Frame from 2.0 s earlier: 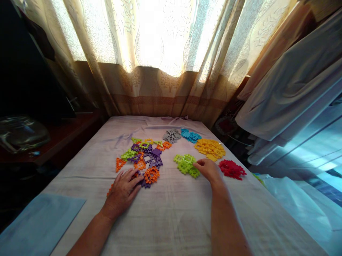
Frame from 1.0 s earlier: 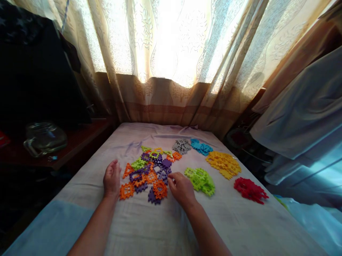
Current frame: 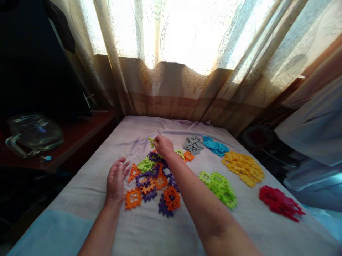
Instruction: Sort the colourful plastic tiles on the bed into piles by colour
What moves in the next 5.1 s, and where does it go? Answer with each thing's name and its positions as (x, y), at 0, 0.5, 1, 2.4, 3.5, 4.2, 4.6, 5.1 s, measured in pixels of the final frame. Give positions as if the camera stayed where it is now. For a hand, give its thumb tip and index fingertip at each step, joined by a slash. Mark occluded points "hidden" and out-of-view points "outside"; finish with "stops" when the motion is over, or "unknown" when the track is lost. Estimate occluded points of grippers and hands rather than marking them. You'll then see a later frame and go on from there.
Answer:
small lime green tile: (152, 142) (204, 167) hidden hidden hidden hidden hidden hidden
lime green frame tile: (163, 154) (163, 154) (163, 154) (163, 154) (171, 164) (201, 175) hidden hidden
left hand: (121, 162)/(124, 160) (126, 163)/(127, 161) (126, 163)/(127, 160) (129, 163)/(128, 160) stops
right hand: (154, 143)/(155, 142) (210, 167)/(207, 168) (208, 167)/(207, 168) (223, 182)/(222, 182) (174, 170)/(173, 168) (210, 178)/(203, 178) (165, 165)/(162, 155) (164, 169)/(162, 163)

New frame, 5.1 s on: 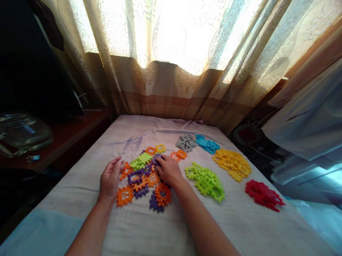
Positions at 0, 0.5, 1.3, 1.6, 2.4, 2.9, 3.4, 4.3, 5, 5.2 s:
lime green frame tile: hidden (158, 153) (161, 153) (161, 152) (158, 152) (204, 158) (203, 169) hidden hidden hidden
solid lime green gear tile: (140, 162) (140, 162) (140, 162) (140, 162) (140, 162) (140, 162) (140, 162) (140, 163) (185, 166) (205, 169)
right hand: (157, 167)/(155, 161) (167, 151)/(163, 150) (168, 153)/(167, 152) (169, 153)/(167, 152) (163, 154)/(161, 150) (211, 162)/(208, 161) (211, 167)/(205, 164) (143, 163)/(147, 159) (186, 171)/(187, 164) (207, 176)/(208, 170)

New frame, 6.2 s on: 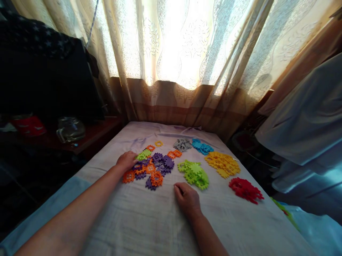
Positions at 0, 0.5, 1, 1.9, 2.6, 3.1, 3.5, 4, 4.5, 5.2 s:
lime green frame tile: (140, 158) (139, 157) (173, 163) (184, 165) hidden hidden hidden hidden hidden hidden
solid lime green gear tile: (146, 153) (146, 153) (146, 153) (146, 153) (146, 150) (185, 161) (187, 163) (187, 163) (187, 163) hidden
lime green toothed tile: hidden hidden (141, 156) (141, 156) (141, 156) (141, 156) (141, 156) (143, 155) (140, 156) (189, 155)
left hand: (137, 160)/(138, 158) (136, 157)/(136, 158) (165, 166)/(165, 167) (160, 162)/(162, 161) (148, 152)/(144, 149) (184, 165)/(182, 158) (184, 168)/(183, 161) (145, 156)/(145, 152) (140, 156)/(137, 154) (187, 154)/(189, 153)
right hand: (176, 186)/(173, 188) (177, 184)/(173, 185) (180, 181)/(176, 184) (180, 180)/(180, 189) (180, 180)/(179, 189) (179, 180)/(178, 189) (179, 180)/(178, 188) (179, 180)/(179, 189) (179, 180)/(178, 189) (182, 178)/(181, 187)

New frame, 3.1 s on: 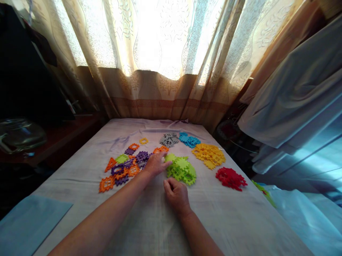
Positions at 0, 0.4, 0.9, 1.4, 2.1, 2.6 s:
lime green toothed tile: (122, 159) (122, 159) (125, 157) (122, 158) (174, 152) (176, 161)
left hand: (170, 162)/(168, 155) (170, 165)/(170, 158) (127, 157)/(127, 153) (122, 158)/(118, 156) (172, 151)/(174, 149) (168, 163)/(169, 160)

